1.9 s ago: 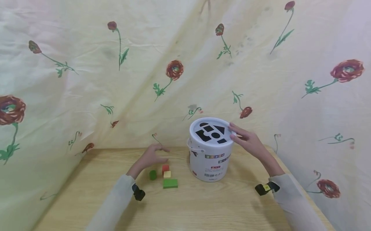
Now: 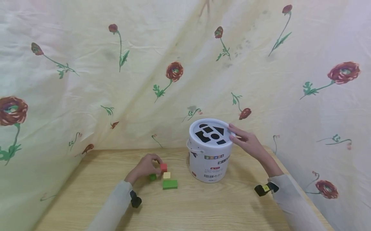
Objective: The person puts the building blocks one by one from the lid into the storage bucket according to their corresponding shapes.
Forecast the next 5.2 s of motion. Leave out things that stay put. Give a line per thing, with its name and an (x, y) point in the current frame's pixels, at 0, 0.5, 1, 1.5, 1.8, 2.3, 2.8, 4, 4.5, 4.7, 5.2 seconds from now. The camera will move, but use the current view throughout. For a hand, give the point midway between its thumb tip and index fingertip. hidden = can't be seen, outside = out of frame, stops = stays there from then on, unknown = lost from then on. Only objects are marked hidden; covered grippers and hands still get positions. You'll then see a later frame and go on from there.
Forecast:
red cube block: (163, 167) (165, 152) (173, 133) (186, 123) (195, 122) (203, 123) (206, 125) (207, 127) stops
left hand: (168, 169) (168, 154) (176, 134) (190, 124) (199, 123) (208, 124) (211, 126) stops

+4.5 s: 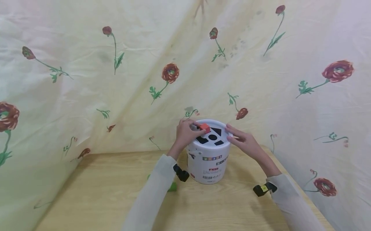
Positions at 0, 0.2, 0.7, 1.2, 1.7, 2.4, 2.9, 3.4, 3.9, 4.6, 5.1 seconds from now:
yellow cube block: (165, 179) (165, 179) (165, 179) (165, 179) (165, 179) (165, 179) (165, 178) (165, 177) (165, 173) (168, 146) (186, 125)
left hand: (209, 128) (208, 128) (209, 128) (207, 126) (190, 134) (173, 169) (171, 177) (172, 177) (172, 174) (174, 147) (192, 126)

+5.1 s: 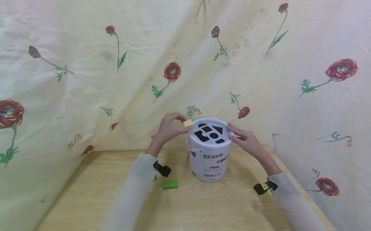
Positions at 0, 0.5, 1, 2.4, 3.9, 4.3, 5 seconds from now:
yellow cube block: (188, 123) (203, 122) (205, 123) hidden hidden hidden hidden
left hand: (194, 125) (209, 122) (211, 124) (208, 126) (181, 180) stops

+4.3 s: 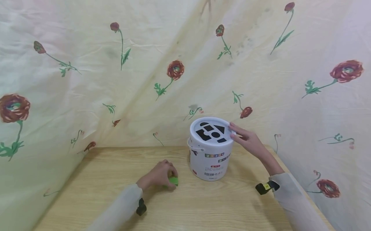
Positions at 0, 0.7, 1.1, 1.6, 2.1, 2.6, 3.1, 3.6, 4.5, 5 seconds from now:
green rectangular block: (173, 182) (173, 179) (172, 175) (174, 161) (187, 141) (208, 127) (216, 131) (220, 133) (224, 134) hidden
left hand: (182, 183) (181, 181) (178, 173) (180, 158) (192, 139) (212, 124) (222, 126) (227, 129) (231, 129) (228, 130)

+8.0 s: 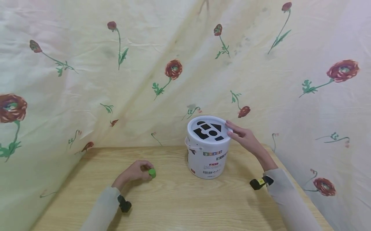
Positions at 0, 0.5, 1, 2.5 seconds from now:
green cylinder block: (152, 173) (154, 169) (165, 143) (213, 128)
left hand: (158, 175) (160, 168) (171, 144) (219, 129)

